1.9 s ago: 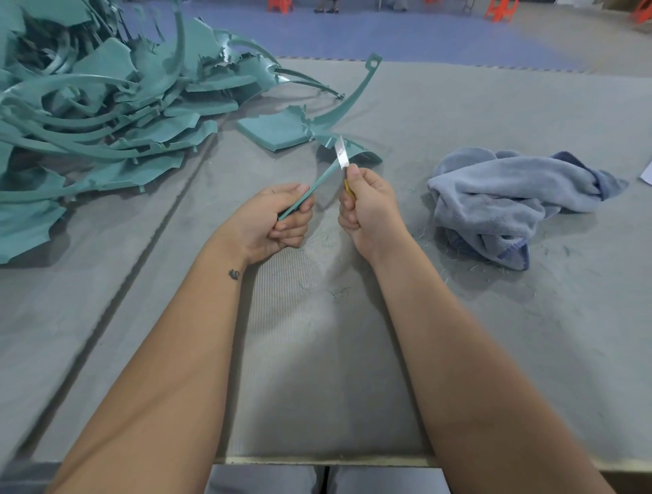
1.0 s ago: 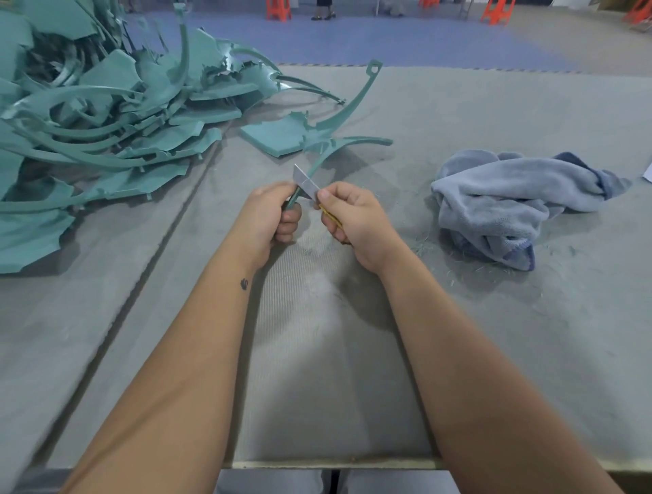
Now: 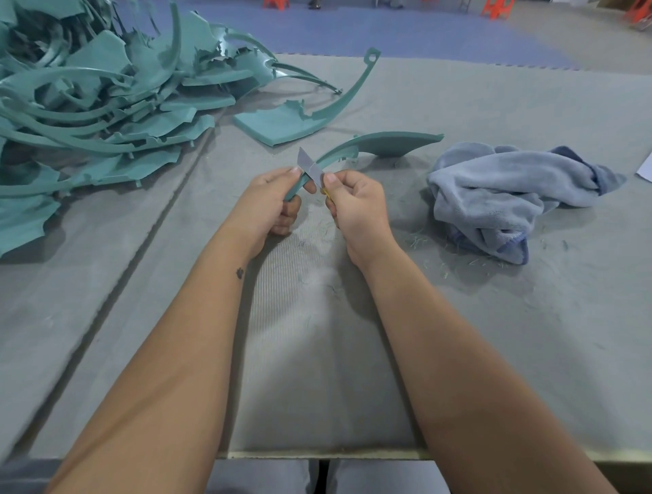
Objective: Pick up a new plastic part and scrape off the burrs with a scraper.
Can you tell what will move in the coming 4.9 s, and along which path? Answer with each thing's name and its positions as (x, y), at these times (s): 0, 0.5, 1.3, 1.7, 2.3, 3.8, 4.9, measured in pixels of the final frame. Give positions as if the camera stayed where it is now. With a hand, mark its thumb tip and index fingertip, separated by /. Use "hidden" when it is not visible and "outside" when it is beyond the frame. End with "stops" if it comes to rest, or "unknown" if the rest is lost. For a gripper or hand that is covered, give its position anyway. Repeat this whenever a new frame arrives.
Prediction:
teal plastic part with a long curved arm: (369, 144) (375, 145) (372, 149) (364, 155) (361, 152) (345, 147) (326, 138)
yellow-handled scraper knife: (320, 181) (357, 163) (323, 179) (380, 161) (327, 174) (331, 168) (349, 164)
left hand: (297, 169)/(312, 191) (300, 172)/(320, 192) (326, 187)/(323, 199) (324, 179)/(334, 198) (326, 180)/(332, 195) (329, 172)/(317, 197) (316, 160)/(301, 175)
right hand: (327, 177)/(322, 191) (362, 166)/(354, 179) (329, 176)/(328, 196) (383, 163)/(373, 178) (336, 173)/(336, 191) (337, 175)/(328, 186) (360, 170)/(352, 180)

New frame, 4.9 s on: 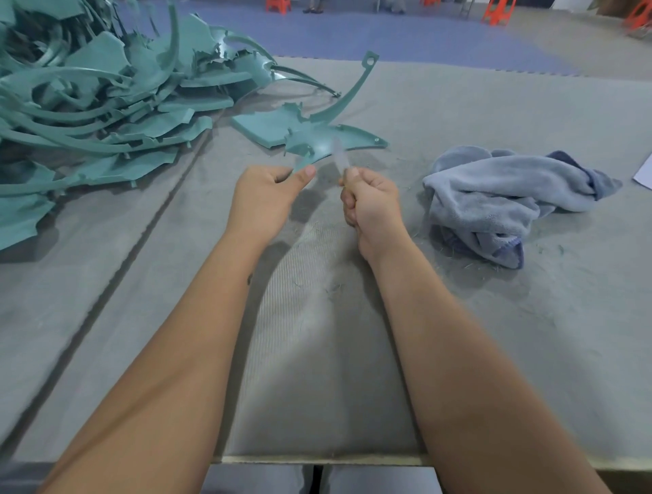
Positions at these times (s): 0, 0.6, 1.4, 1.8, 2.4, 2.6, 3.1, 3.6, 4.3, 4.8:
teal plastic part with a long curved arm: (322, 141) (328, 146) (322, 120) (328, 126) (324, 133) (321, 130) (325, 131) (323, 167) (323, 169) (321, 154)
yellow-handled scraper knife: (344, 167) (363, 167) (339, 167) (370, 161) (351, 167) (380, 158) (341, 167) (381, 159) (383, 160) (380, 168)
left hand: (311, 162)/(296, 177) (298, 167)/(289, 194) (343, 166)/(290, 193) (343, 172)/(290, 197) (338, 169)/(292, 198) (333, 168)/(280, 195) (335, 167)/(282, 190) (295, 180)/(296, 164) (300, 189)/(301, 173) (282, 168)/(270, 196)
right hand: (356, 172)/(347, 182) (362, 166)/(349, 171) (343, 168)/(337, 179) (370, 161)/(359, 175) (355, 168)/(348, 184) (382, 163)/(376, 172) (355, 170)/(352, 182) (368, 161)/(376, 171) (387, 161)/(368, 165) (387, 168)/(370, 181)

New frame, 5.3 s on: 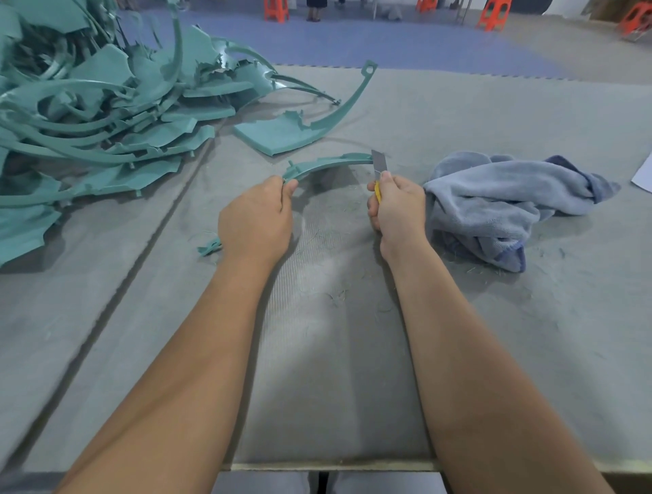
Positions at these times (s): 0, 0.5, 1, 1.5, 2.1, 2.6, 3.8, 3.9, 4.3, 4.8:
teal plastic part with a long curved arm: (322, 163) (323, 163) (322, 163) (321, 164) (325, 164) (321, 167) (326, 160) (326, 146) (339, 180) (327, 197)
yellow-handled scraper knife: (380, 173) (376, 172) (382, 170) (373, 173) (381, 171) (341, 184) (380, 159) (384, 156) (419, 155) (386, 165)
left hand: (287, 176)/(273, 204) (289, 177)/(275, 205) (290, 177)/(274, 205) (289, 177)/(275, 204) (297, 179)/(280, 206) (299, 179)/(283, 206) (302, 180)/(286, 195) (301, 179)/(285, 182) (252, 206)/(270, 201) (242, 193)/(260, 180)
right hand: (386, 177)/(370, 189) (382, 173)/(366, 184) (386, 176)/(375, 186) (373, 181)/(364, 194) (382, 179)/(370, 193) (348, 187)/(342, 206) (375, 166)/(361, 173) (376, 164)/(362, 169) (412, 157)/(395, 152) (380, 170)/(370, 176)

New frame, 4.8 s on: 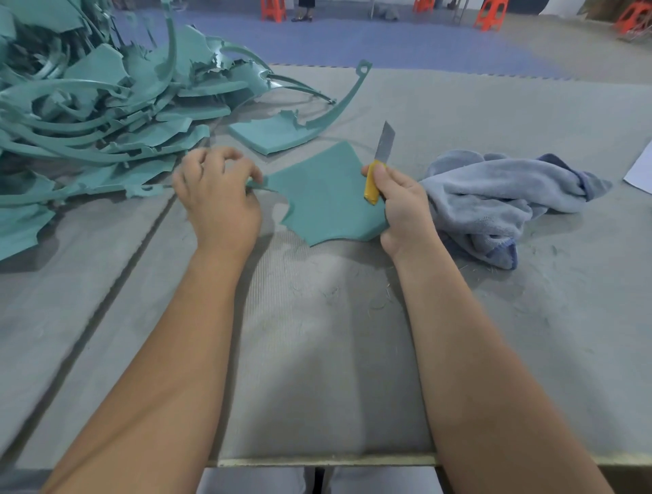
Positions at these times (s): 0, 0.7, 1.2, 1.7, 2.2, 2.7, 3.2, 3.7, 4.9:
teal plastic part with a long curved arm: (321, 196) (291, 186) (286, 165) (290, 168) (291, 168) (289, 167) (287, 168) (285, 167) (285, 159)
yellow-handled scraper knife: (379, 163) (324, 179) (347, 173) (346, 176) (339, 182) (354, 179) (325, 191) (328, 189) (320, 183)
left hand: (236, 192)/(254, 179) (270, 168)/(287, 177) (265, 179)/(272, 167) (274, 183)/(279, 166) (275, 179)/(280, 165) (273, 182)/(271, 167) (272, 181)/(272, 167) (269, 181)/(268, 165) (275, 182)/(276, 164)
right hand: (374, 168)/(363, 175) (328, 191)/(323, 205) (347, 182)/(340, 196) (351, 184)/(342, 204) (345, 188)/(337, 209) (358, 187)/(349, 204) (333, 197)/(329, 215) (338, 195)/(335, 217) (329, 186)/(319, 193)

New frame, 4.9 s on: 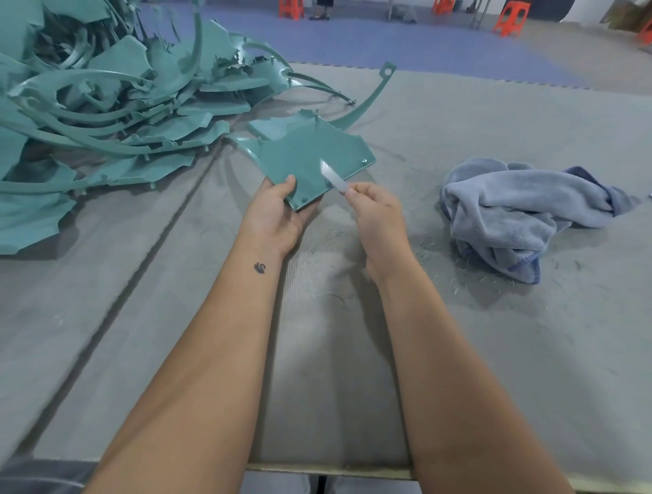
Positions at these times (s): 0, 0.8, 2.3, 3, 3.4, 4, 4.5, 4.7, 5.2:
teal plastic part with a long curved arm: (306, 159) (309, 157) (308, 145) (316, 144) (322, 142) (326, 142) (318, 149) (315, 146) (326, 143)
yellow-handled scraper knife: (340, 184) (352, 183) (365, 171) (310, 210) (316, 203) (321, 196) (358, 170) (348, 176) (316, 208)
left hand: (294, 181)/(297, 163) (292, 181)/(301, 165) (283, 175)/(295, 167) (288, 176)/(300, 170) (293, 176)/(306, 169) (296, 177)/(307, 171) (291, 180)/(303, 174) (289, 178)/(302, 171) (297, 174)/(311, 168)
right hand: (349, 188)/(339, 195) (357, 188)/(349, 205) (368, 179)/(355, 190) (316, 209)/(308, 221) (324, 201)/(314, 209) (333, 197)/(320, 202) (364, 171)/(348, 180) (353, 174)/(341, 185) (325, 201)/(320, 221)

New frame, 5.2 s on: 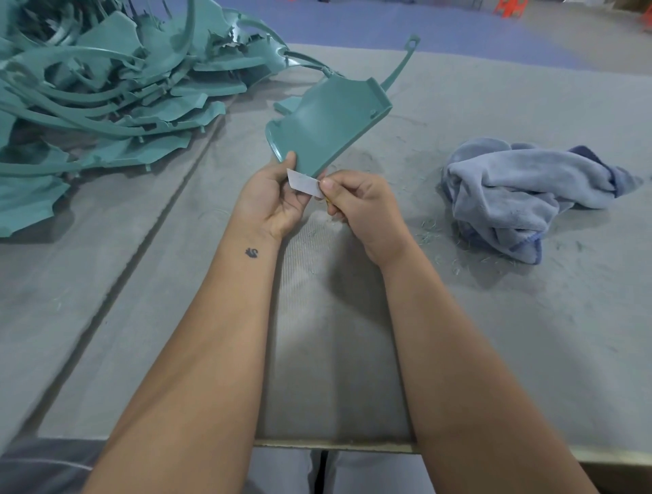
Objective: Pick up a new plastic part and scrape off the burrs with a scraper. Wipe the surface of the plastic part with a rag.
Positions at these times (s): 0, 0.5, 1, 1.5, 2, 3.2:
teal plastic part with a long curved arm: (326, 122) (320, 123) (300, 108) (270, 111) (301, 128) (317, 139)
yellow-handled scraper knife: (317, 189) (412, 151) (367, 160) (357, 167) (338, 215) (338, 215)
blue-grey rag: (524, 190) (524, 190) (524, 190) (524, 190) (524, 190) (486, 213)
left hand: (296, 155)/(311, 148) (290, 155)/(297, 138) (291, 151)/(291, 127) (274, 150)/(268, 131) (292, 157)/(290, 133) (304, 165)/(305, 142)
right hand: (326, 183)/(320, 203) (415, 147)/(407, 162) (371, 163)/(354, 179) (362, 170)/(354, 198) (433, 136)/(428, 127) (486, 171)/(501, 180)

